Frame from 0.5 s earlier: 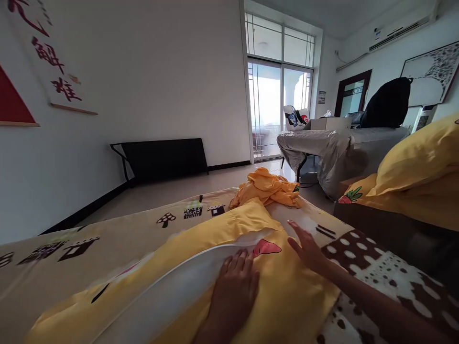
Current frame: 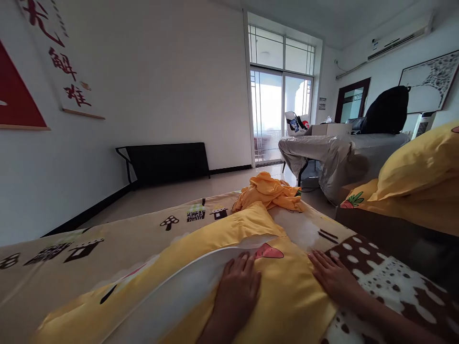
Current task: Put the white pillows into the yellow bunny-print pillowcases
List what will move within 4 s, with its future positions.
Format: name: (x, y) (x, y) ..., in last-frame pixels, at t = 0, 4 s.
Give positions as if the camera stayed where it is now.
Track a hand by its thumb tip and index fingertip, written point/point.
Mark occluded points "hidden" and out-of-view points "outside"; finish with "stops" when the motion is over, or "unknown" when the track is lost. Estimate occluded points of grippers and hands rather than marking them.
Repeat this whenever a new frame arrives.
white pillow: (183, 291) (231, 288)
left hand: (256, 272)/(256, 257) (291, 263)/(292, 268)
right hand: (313, 272)/(308, 257) (301, 246)/(299, 249)

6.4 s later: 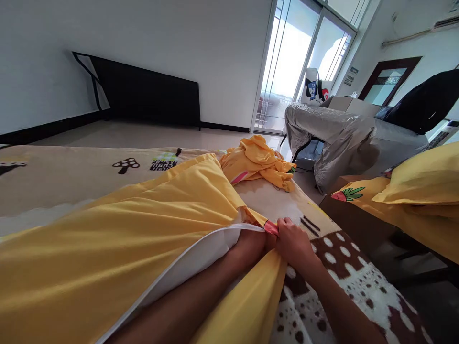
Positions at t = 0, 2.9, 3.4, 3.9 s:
right hand: (279, 236)/(277, 233) (280, 237)/(274, 238) (274, 234)/(269, 231) (271, 230)/(271, 235)

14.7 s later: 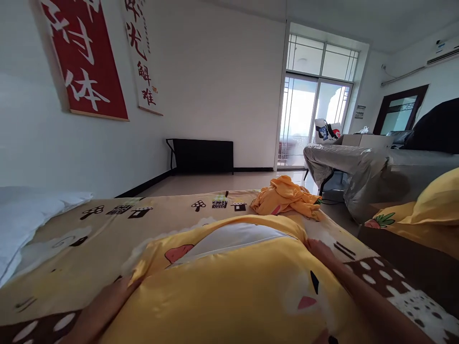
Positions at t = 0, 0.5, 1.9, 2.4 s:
yellow bunny-print pillowcase: (229, 287) (231, 278) (227, 268) (220, 264)
white pillow: (229, 239) (233, 240) (232, 249) (221, 246)
left hand: (142, 274)/(139, 283) (199, 245)/(200, 246) unknown
right hand: (307, 243)/(308, 250) (275, 233)/(274, 235) (285, 222)/(284, 224) (249, 259)/(242, 248)

